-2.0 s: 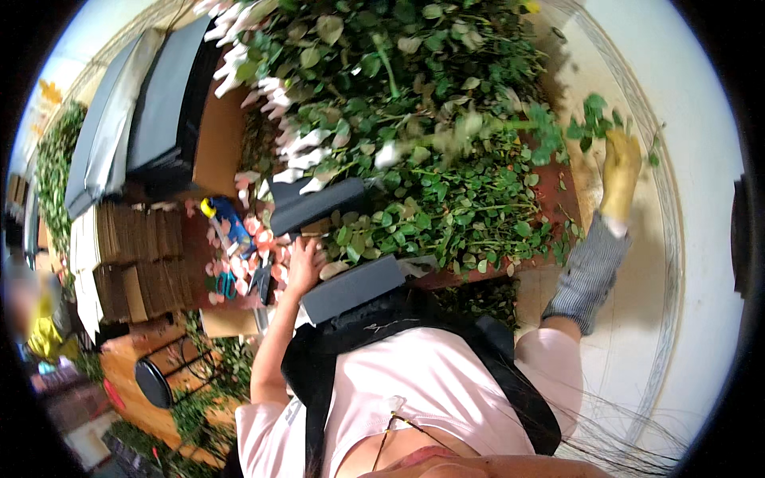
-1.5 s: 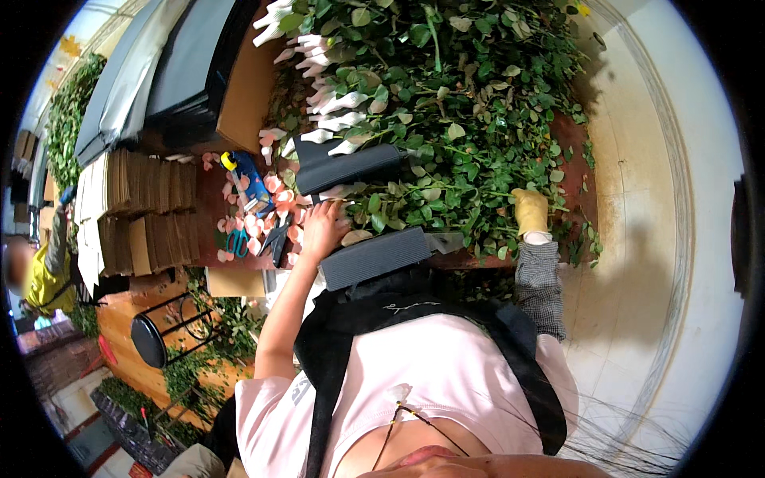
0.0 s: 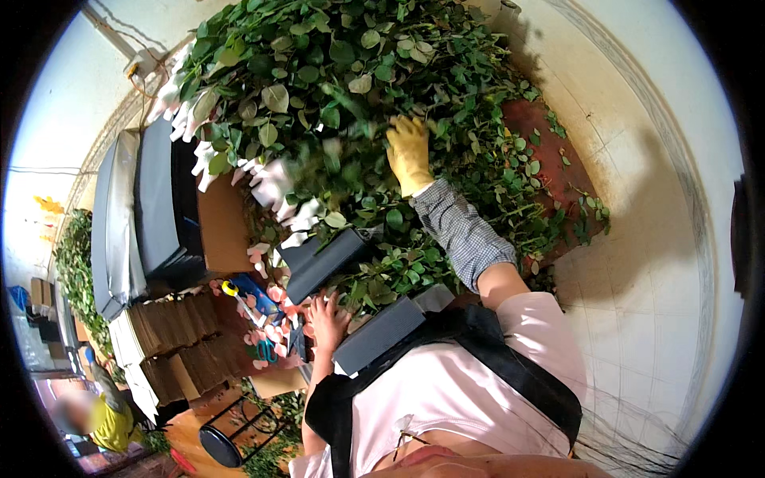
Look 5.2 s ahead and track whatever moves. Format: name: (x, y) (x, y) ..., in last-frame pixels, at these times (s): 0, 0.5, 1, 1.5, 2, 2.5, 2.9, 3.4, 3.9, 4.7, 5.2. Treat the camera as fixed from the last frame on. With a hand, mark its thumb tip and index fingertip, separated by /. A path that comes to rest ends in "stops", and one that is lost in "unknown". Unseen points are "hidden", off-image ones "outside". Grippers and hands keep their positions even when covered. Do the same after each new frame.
long-stemmed pink rose: (335, 158) (353, 85) (409, 117) (367, 266) (350, 271) (350, 271) (350, 271) (350, 271) (350, 271) (367, 261) (367, 260)
left hand: (348, 314)/(334, 293) (350, 311)/(336, 290) (358, 306)/(343, 285) (361, 302)/(343, 291) (330, 321)/(321, 313) (361, 320)/(357, 327) (303, 334)/(310, 337) (304, 328)/(305, 330) (317, 309)/(323, 312) (313, 317)/(316, 321) (313, 325)/(315, 327)
right hand: (391, 147)/(390, 139) (428, 97)/(426, 84) (500, 131)/(484, 117) (447, 241)/(420, 236) (438, 251)/(418, 232) (377, 314)/(379, 303) (361, 317)/(365, 308) (358, 304)/(362, 298) (367, 281)/(372, 276) (373, 271)/(370, 257) (369, 270)/(368, 256)

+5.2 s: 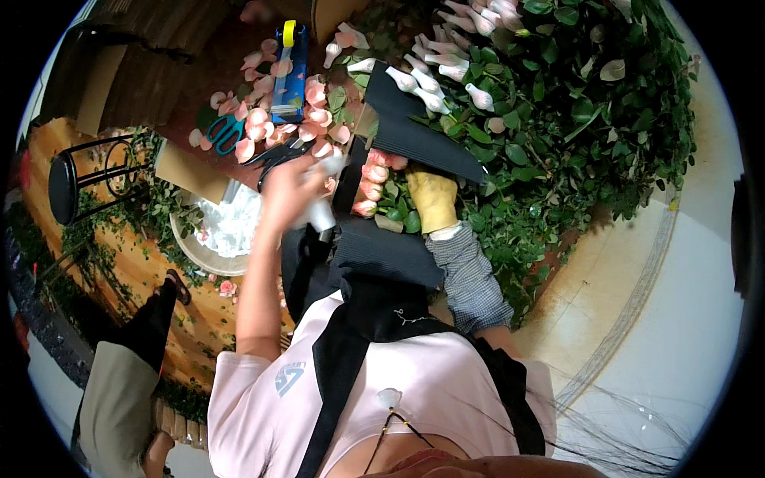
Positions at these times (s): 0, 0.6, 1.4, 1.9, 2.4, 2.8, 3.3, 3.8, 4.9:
black corrugated wrapping sheet: (400, 201) (400, 201) (400, 201) (400, 201) (400, 201) (400, 201) (400, 201) (400, 201) (415, 210)
long-stemmed pink rose: (418, 171) (413, 173) (413, 173) (413, 173) (414, 171) (405, 171) (402, 168) (404, 170) hidden
left hand: (321, 170)/(315, 170) (339, 178)/(340, 178) (380, 216)/(376, 210) (394, 211)/(387, 199) (394, 215)/(387, 201) (381, 173)/(369, 152) (373, 177)/(366, 156) (366, 177)/(366, 171) (383, 206)/(376, 191)
right hand: (406, 177)/(415, 164) (387, 196)/(395, 196) (385, 205)/(382, 202) (395, 195)/(390, 181) (398, 186)/(404, 169) (393, 188)/(398, 173) (388, 178)/(395, 160) (380, 178)/(390, 168) (430, 186)/(416, 159)

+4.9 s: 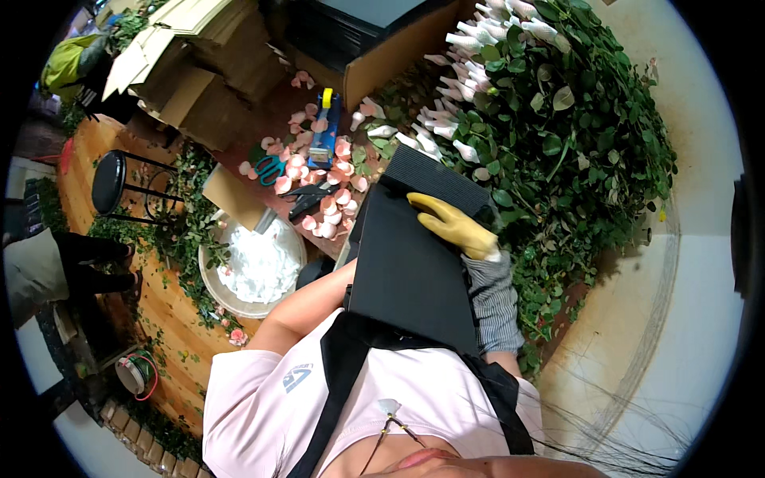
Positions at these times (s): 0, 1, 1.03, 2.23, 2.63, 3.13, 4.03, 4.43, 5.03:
black corrugated wrapping sheet: (416, 245) (398, 244) (398, 250) (397, 217) (394, 210) (417, 224) stops
small brown cardboard piece: hidden (208, 80) (215, 78) (384, 219) (390, 208) (395, 216) (394, 213) (399, 207) (399, 207)
pair of long-stemmed roses: hidden hidden hidden hidden hidden (621, 64) (567, 86) (425, 254) (432, 259)
left hand: (390, 246)/(386, 234) (198, 102)/(198, 97) (207, 107)/(207, 101) (367, 287)/(369, 272) (369, 234)/(359, 228) (379, 241)/(371, 233) (384, 237)/(369, 228) (382, 199)/(387, 208) (375, 244)/(384, 235)
right hand: (426, 217)/(416, 199) (391, 247)/(395, 209) (391, 247)/(395, 209) (374, 240)/(384, 204) (382, 228)/(387, 207) (629, 73)/(644, 64) (616, 121)/(614, 113) (481, 276)/(479, 271) (464, 292)/(463, 282)

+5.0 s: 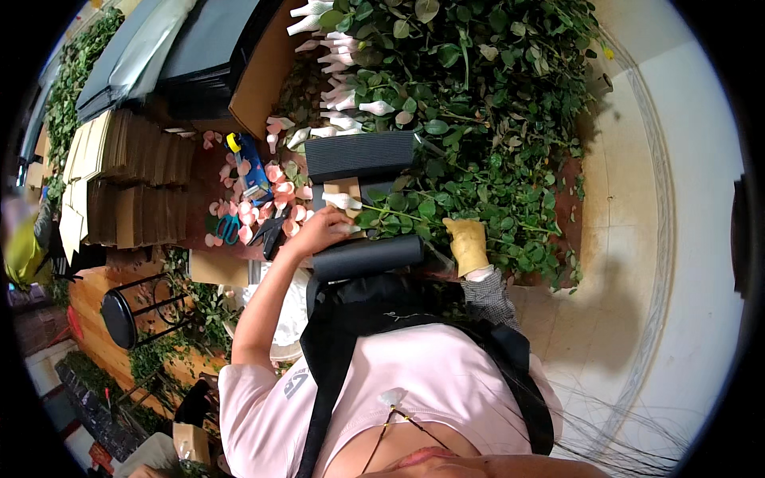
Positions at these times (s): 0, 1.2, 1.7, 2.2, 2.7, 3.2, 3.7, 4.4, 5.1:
long-stemmed pink rose: hidden outside outside (402, 206) (397, 211) stops
long-stemmed pink rose: hidden hidden hidden hidden outside outside hidden (399, 202) (399, 202)
long-stemmed pink rose: hidden hidden hidden hidden hidden hidden hidden outside (388, 174)
left hand: (345, 236)/(349, 223) (346, 243)/(345, 216) (346, 240)/(347, 213) (345, 229)/(345, 212) (342, 231)/(342, 216) (342, 230)/(341, 216) (343, 229)/(342, 216) (343, 231)/(341, 219) (343, 223)/(342, 201)
right hand: (455, 228)/(448, 220) outside (490, 41)/(488, 33) (439, 214)/(430, 209) (469, 91)/(465, 65) outside outside outside (443, 129)/(435, 130)

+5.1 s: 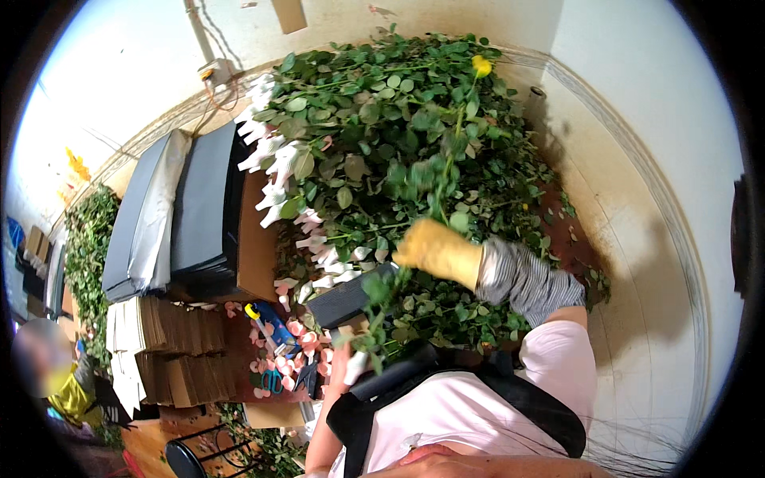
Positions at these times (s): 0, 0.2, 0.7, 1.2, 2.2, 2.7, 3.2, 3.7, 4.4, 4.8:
long-stemmed pink rose: (382, 305) (396, 315) (275, 254) (334, 99) (577, 127) (558, 160) (404, 321) stops
long-stemmed pink rose: hidden hidden hidden hidden hidden (480, 164) (480, 164) (480, 164) (441, 278) (471, 247)
right hand: (413, 247)/(407, 251) (429, 267)/(418, 264) (321, 198)/(315, 188) (423, 96)/(400, 86) (652, 112)/(654, 110) (568, 212)/(564, 198) (447, 306)/(439, 302) (511, 197)/(528, 178) (491, 278)/(483, 271) (546, 273)/(535, 256)

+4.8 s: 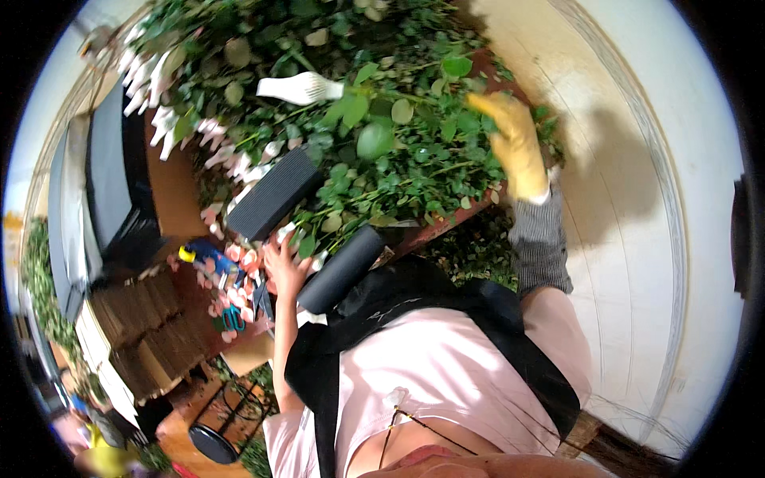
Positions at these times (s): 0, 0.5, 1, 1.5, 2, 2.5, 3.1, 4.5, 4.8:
long-stemmed pink rose: (388, 98) (329, 195) (329, 199) (329, 199) (329, 199) (329, 199) (329, 199) (324, 195) (318, 196)
left hand: (310, 256)/(293, 230) (310, 253)/(294, 234) (305, 261)/(286, 238) (245, 459)/(227, 467) (246, 440)/(199, 473) (309, 271)/(303, 279) (304, 258)/(299, 267) (284, 236)/(279, 239) (261, 264)/(267, 262)
right hand: (491, 122)/(473, 102) (376, 175)/(362, 170) (368, 173)/(365, 154) (328, 191)/(311, 172) (318, 261)/(311, 257) (332, 254)/(335, 246) (322, 246)/(315, 241) (323, 216)/(322, 213) (315, 215)/(317, 210)

